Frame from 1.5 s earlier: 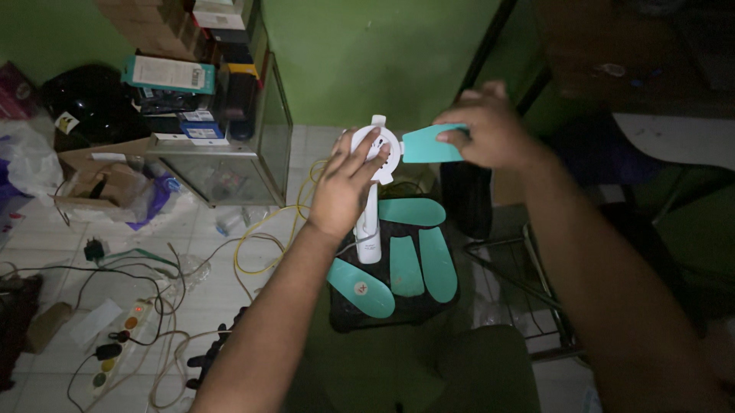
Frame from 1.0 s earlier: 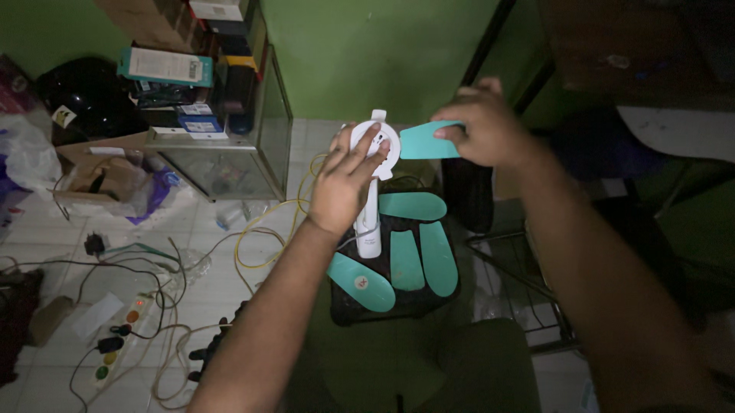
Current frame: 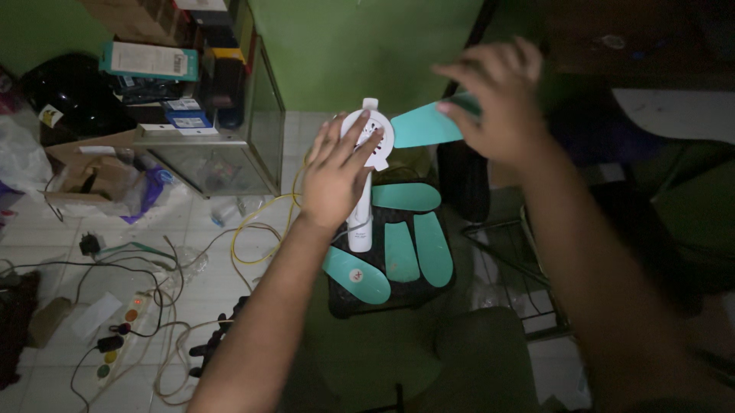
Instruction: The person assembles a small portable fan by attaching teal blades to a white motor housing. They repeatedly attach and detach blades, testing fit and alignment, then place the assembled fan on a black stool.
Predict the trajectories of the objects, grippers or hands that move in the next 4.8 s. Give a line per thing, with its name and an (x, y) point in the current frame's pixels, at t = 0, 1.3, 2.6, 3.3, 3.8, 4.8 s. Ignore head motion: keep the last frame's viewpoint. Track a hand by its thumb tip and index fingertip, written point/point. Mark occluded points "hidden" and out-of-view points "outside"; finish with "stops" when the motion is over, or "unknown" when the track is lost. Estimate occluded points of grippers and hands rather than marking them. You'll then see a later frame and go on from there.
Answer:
rounded teal fan blade: (434, 123) (450, 117) (436, 87) (429, 79) (424, 77) (421, 75)
rounded teal fan blade: (433, 249) (433, 249) (433, 249) (432, 250) (448, 251) (388, 176)
left hand: (370, 166)/(381, 131) (368, 172)/(382, 122) (372, 169)/(358, 133) (365, 170)/(352, 133) (370, 155)/(353, 121) (370, 158)/(371, 121)
right hand: (441, 107)/(445, 72) (352, 235)/(372, 202) (357, 234)/(364, 194) (431, 236)/(449, 204) (448, 234)/(457, 220) (409, 160)/(416, 153)

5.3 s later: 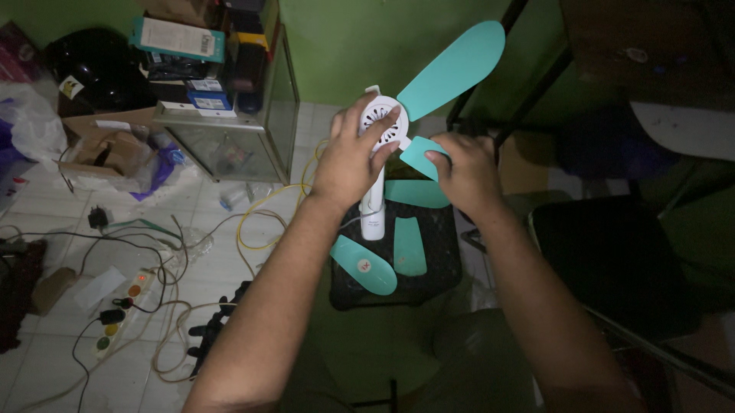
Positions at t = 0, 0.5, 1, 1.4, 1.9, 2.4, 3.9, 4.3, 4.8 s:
white fan motor housing: (379, 143) (379, 143) (380, 141) (381, 142) (382, 143) (392, 146) (387, 126) (387, 128) (385, 137)
rounded teal fan blade: (452, 69) (449, 62) (446, 60) (450, 63) (449, 62) (463, 71) (458, 150) (443, 165) (416, 184)
rounded teal fan blade: (425, 157) (423, 155) (423, 153) (421, 153) (423, 152) (438, 160) (391, 201) (365, 207) (298, 184)
teal fan blade with broken tip: (409, 247) (409, 247) (409, 247) (409, 247) (409, 247) (409, 247) (413, 243) (460, 234) (481, 145)
left hand: (397, 149)/(401, 112) (398, 146)/(398, 111) (396, 148)/(395, 111) (397, 151)/(396, 114) (397, 148)/(395, 112) (399, 153)/(401, 117) (402, 158)/(406, 112) (389, 158)/(404, 112) (370, 157)/(393, 116)
right hand: (427, 154)/(432, 143) (425, 150)/(430, 139) (424, 150)/(429, 139) (422, 150)/(425, 139) (420, 148)/(424, 141) (417, 158)/(425, 147) (412, 243)/(423, 229) (465, 230)/(472, 209) (488, 136)/(488, 126)

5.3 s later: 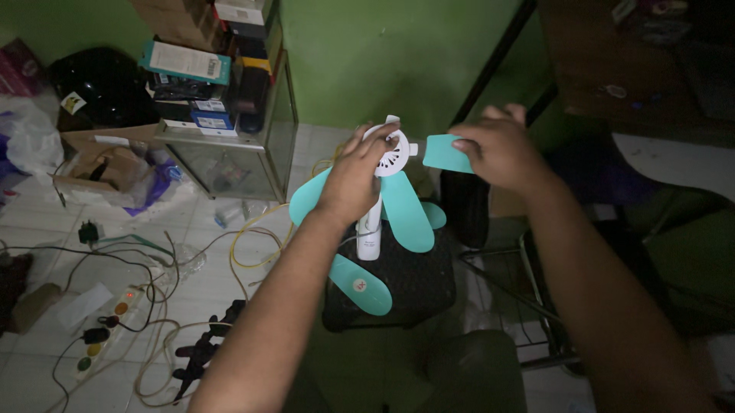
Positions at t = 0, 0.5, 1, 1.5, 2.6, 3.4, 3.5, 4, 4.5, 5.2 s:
white fan motor housing: (385, 164) (385, 165) (387, 166) (389, 168) (397, 167) (397, 163) (399, 162) (396, 156) (396, 151) (403, 156)
rounded teal fan blade: (407, 212) (407, 214) (407, 217) (407, 218) (418, 221) (430, 211) (433, 210) (417, 214) (412, 222) (370, 242)
rounded teal fan blade: (308, 197) (309, 198) (309, 197) (309, 197) (322, 198) (322, 206) (321, 205) (318, 198) (322, 191) (331, 141)
teal fan blade with broken tip: (449, 154) (440, 155) (435, 160) (443, 157) (443, 157) (467, 132) (469, 130) (467, 146) (465, 153) (449, 201)
rounded teal fan blade: (434, 216) (434, 216) (434, 216) (434, 216) (434, 216) (434, 216) (434, 216) (434, 216) (447, 231) (499, 164)
left hand: (369, 179)/(395, 145) (371, 176)/(394, 144) (374, 177)/(398, 145) (373, 178)/(397, 146) (381, 177)/(407, 144) (386, 181)/(402, 147) (387, 186)/(401, 149) (383, 187)/(409, 145) (419, 184)/(401, 146) (399, 190)/(409, 158)
right hand: (457, 146)/(452, 137) (444, 146)/(441, 137) (439, 153)/(435, 144) (447, 149)/(443, 141) (442, 148)/(441, 141) (446, 202)/(451, 183) (429, 217)/(433, 198) (421, 235)/(428, 214) (444, 241)/(443, 233) (506, 165)/(507, 157)

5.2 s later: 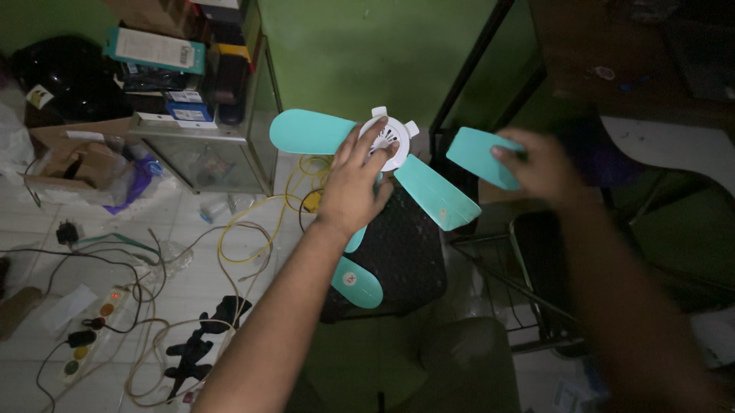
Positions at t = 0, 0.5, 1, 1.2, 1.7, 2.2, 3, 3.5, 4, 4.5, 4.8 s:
rounded teal fan blade: (357, 236) hidden hidden hidden hidden hidden (318, 212) hidden hidden hidden hidden
rounded teal fan blade: (312, 132) (316, 118) (315, 117) (315, 116) (316, 117) (317, 117) (314, 119) (316, 120) (323, 121) (318, 126) (322, 119)
teal fan blade with broken tip: (436, 193) (427, 203) (425, 204) (425, 205) (424, 206) (423, 206) (421, 209) (420, 211) (422, 213) (418, 204) (424, 199)
rounded teal fan blade: (486, 157) (467, 125) (448, 129) (448, 131) (449, 127) (447, 129) (437, 134) (439, 141) (444, 140) (453, 124) (445, 132)
right hand: (495, 151)/(496, 143) (479, 120)/(470, 106) (463, 122)/(454, 111) (460, 124)/(451, 111) (465, 119)/(456, 107) (464, 122)/(452, 109) (461, 121)/(447, 112) (458, 130)/(445, 116) (455, 127)/(442, 115) (486, 188)/(487, 181) (369, 281)/(375, 260)

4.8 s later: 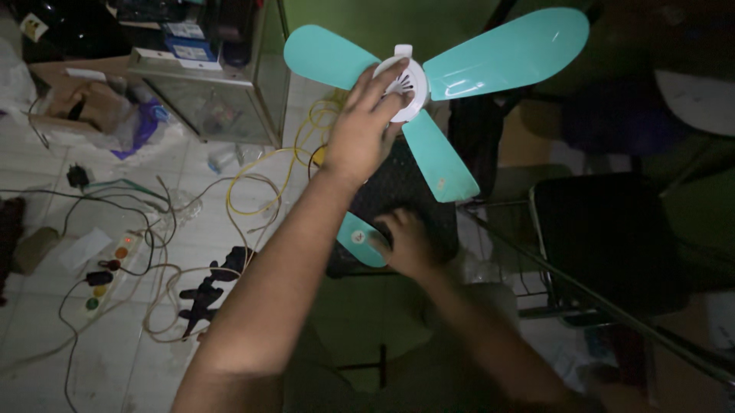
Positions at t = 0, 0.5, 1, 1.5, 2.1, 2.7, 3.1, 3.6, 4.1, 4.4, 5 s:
white fan motor housing: (403, 91) (398, 93) (407, 104) (414, 113) (410, 119) stops
rounded teal fan blade: hidden hidden (328, 168) (337, 179) (345, 189) (340, 194) (341, 194) (340, 191) (346, 189) (340, 182) (341, 179)
rounded teal fan blade: (328, 57) (322, 59) (324, 62) (322, 73) (316, 98) (317, 100) (316, 102) (318, 97) (323, 100) (328, 83) (329, 80)
teal fan blade with broken tip: (440, 158) (434, 162) (441, 170) (450, 172) (457, 170) (453, 174) (452, 174) (449, 176) (460, 175) (446, 187) (448, 183)
rounded teal fan blade: (508, 54) (503, 59) (508, 81) (513, 85) (506, 71) (492, 78) (490, 80) (483, 91) (476, 92) (487, 112) (486, 108)
teal fan blade with sticker: (361, 239) (385, 231) (596, 53) outside (438, 22) (419, 32) (413, 33) (397, 42) (391, 41) (406, 45) (410, 47)
left hand: (399, 125)/(404, 102) (397, 128)/(404, 97) (384, 129)/(427, 97) (407, 135)/(437, 102) (402, 146)/(431, 110) (400, 147)/(424, 108) (402, 152)/(423, 111) (406, 145)/(425, 113) (407, 156)/(427, 119) (405, 148)/(429, 122) (404, 145)/(430, 117)
right hand: (373, 242)/(380, 221) (389, 230)/(393, 226) (600, 67)/(605, 55) outside outside outside outside (411, 8)/(398, 18) (407, 8)/(385, 20) (409, 15)/(395, 23) (407, 22)/(398, 31)

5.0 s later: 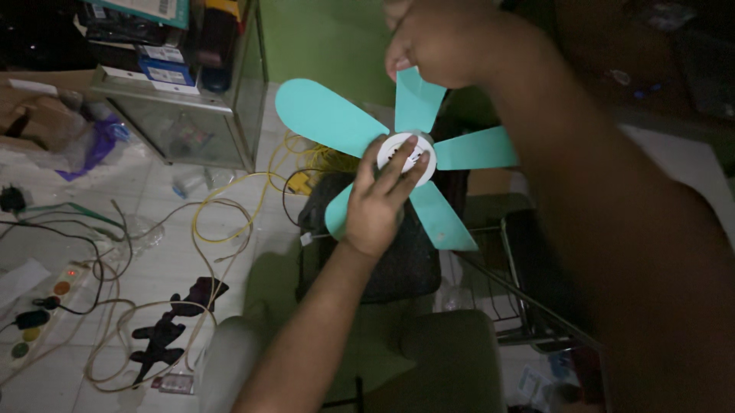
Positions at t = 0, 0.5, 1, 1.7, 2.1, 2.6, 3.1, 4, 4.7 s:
white fan motor housing: (407, 159) (405, 161) (411, 162) (406, 157) (386, 146) (400, 145) (379, 133) (399, 153) (427, 178)
rounded teal fan blade: (338, 212) (340, 221) (370, 229) (412, 240) (396, 236) (383, 203) (382, 197) (395, 229) (366, 82)
rounded teal fan blade: (328, 117) (325, 126) (332, 142) (339, 169) (322, 165) (312, 152) (313, 155) (345, 209) (492, 49)
teal fan blade with broken tip: (442, 218) (448, 217) (466, 213) (487, 199) (467, 187) (449, 165) (446, 153) (467, 177) (367, 191)
rounded teal fan blade: (478, 149) (475, 142) (507, 116) (496, 86) (473, 79) (449, 69) (436, 56) (459, 83) (455, 227)
teal fan blade with sticker: (418, 100) (405, 79) (398, 59) (380, 73) (365, 69) (347, 58) (331, 59) (352, 76) (532, 151)
left hand: (399, 180)/(426, 155) (396, 185)/(423, 157) (410, 192)/(426, 150) (427, 188)/(426, 147) (418, 180)/(417, 142) (404, 204)/(410, 179) (349, 283)/(353, 263) (345, 252)/(319, 214) (371, 330)/(365, 324)
right hand: (403, 66)/(394, 74) (398, 69)/(374, 51) (403, 282)/(410, 274) (342, 232)/(356, 194) (355, 244)/(369, 205) (362, 241)/(368, 221) (363, 235)/(368, 220) (376, 279)/(381, 260) (388, 277)/(401, 248)

